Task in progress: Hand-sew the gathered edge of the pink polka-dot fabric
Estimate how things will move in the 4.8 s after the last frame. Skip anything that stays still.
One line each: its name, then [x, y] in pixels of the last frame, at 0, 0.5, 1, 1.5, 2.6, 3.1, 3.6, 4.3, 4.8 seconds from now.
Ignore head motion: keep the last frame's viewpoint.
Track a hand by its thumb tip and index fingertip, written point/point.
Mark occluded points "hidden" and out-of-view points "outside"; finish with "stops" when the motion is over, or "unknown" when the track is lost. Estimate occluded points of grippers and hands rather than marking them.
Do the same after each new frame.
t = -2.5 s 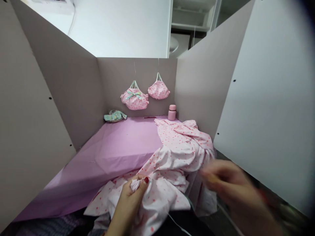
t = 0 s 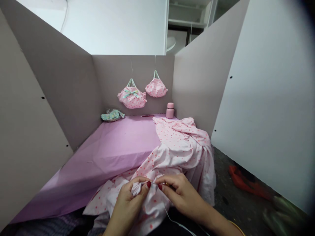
pink polka-dot fabric: [163, 170] [163, 170] [164, 171] [163, 171] [165, 161] [163, 174] stops
sewing needle with white thread: [155, 183] [155, 183] [155, 184] [155, 185] [151, 183] [194, 176] [197, 162] [164, 182] [170, 176]
left hand: [152, 183]/[152, 185] [151, 182]/[150, 187] [151, 183]/[151, 189] [152, 183]/[151, 187] [154, 184]/[153, 188] [148, 178]/[148, 185] [146, 175]/[145, 180] [144, 175]/[143, 180] [144, 175]/[142, 180]
right hand: [160, 187]/[149, 183] [161, 188]/[149, 184] [160, 187]/[150, 186] [159, 187]/[150, 188] [153, 183]/[148, 181] [224, 153]/[216, 161] [198, 163]/[195, 161] [163, 183]/[164, 189] unknown

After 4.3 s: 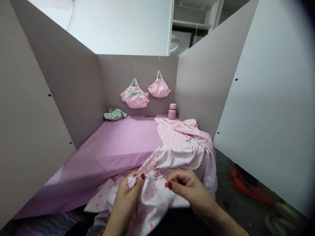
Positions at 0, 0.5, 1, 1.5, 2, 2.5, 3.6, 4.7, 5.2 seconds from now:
sewing needle with white thread: [166, 182] [174, 176] [181, 170] [160, 182] [157, 183] stops
left hand: [147, 175]/[145, 179] [147, 174]/[145, 180] [151, 176]/[150, 182] [155, 183]/[153, 187] [153, 183]/[153, 185] [153, 183]/[153, 186] stops

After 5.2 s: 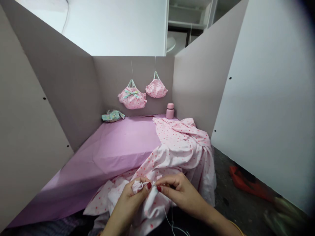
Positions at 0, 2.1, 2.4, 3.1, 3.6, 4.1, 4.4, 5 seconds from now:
sewing needle with white thread: [155, 185] [175, 163] [155, 190] [155, 187] [154, 184] [156, 181] [156, 181] [153, 183]
left hand: [152, 184]/[150, 188] [148, 178]/[148, 185] [146, 179]/[147, 183] [147, 177]/[147, 185] [150, 182]/[150, 188] stops
right hand: [157, 188]/[149, 185] [177, 163]/[175, 163] [155, 193]/[154, 193] unknown

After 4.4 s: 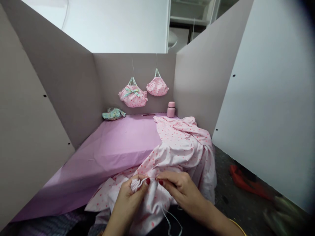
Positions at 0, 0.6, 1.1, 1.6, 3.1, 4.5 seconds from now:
sewing needle with white thread: [157, 179] [154, 181] [155, 182] [156, 183] [155, 185] [188, 162]
right hand: [161, 181]/[154, 186] [158, 185]/[151, 191] [157, 185]/[151, 175] [158, 185]/[150, 185] [158, 185]/[152, 184] [192, 166]/[188, 160]

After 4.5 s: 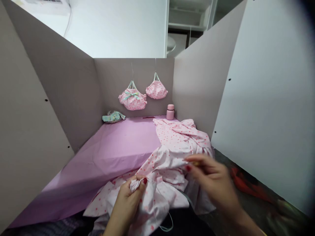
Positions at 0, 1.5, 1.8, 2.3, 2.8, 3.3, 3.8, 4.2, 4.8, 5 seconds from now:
pink polka-dot fabric: [164, 176] [164, 176] [163, 169] [162, 169] [163, 172] stops
sewing needle with white thread: [186, 165] [205, 173] [157, 184] [162, 176] [155, 185] stops
left hand: [149, 178]/[149, 185] [149, 181]/[147, 188] [150, 184]/[149, 190] [150, 184]/[150, 187] [150, 185]/[151, 187] [151, 184]/[153, 185] [150, 184]/[153, 186] [152, 186]/[155, 190] [150, 187]/[151, 191] [149, 188]/[152, 190]
right hand: [189, 169]/[186, 163] [205, 182]/[195, 172] [154, 187]/[155, 194] [163, 177]/[161, 181] [159, 189]/[151, 193] [159, 188]/[150, 190] [159, 188]/[152, 192] [159, 189]/[150, 185] [160, 190]/[150, 191] [161, 190]/[150, 192]

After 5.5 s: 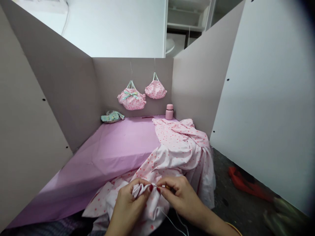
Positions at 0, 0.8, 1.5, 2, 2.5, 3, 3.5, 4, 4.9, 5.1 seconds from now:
pink polka-dot fabric: [162, 172] [163, 172] [163, 165] [162, 176] [162, 177] [162, 170] [163, 175] [163, 176] [162, 172] [163, 172]
sewing needle with white thread: [155, 187] [155, 190] [152, 188] [183, 180] [200, 154] [158, 181] [180, 179] [210, 176] [156, 184] [155, 185]
left hand: [150, 187]/[152, 190] [155, 190]/[152, 192] [155, 189]/[154, 193] [148, 184]/[148, 191] [144, 177]/[142, 180] [144, 178]/[143, 182] [144, 177]/[143, 181] [147, 179]/[147, 184] [149, 185]/[150, 188] [149, 185]/[151, 189]
right hand: [159, 188]/[154, 192] [155, 192]/[155, 197] [153, 188]/[150, 186] [199, 160]/[197, 163] [200, 153]/[201, 153] [158, 180]/[159, 185] unknown

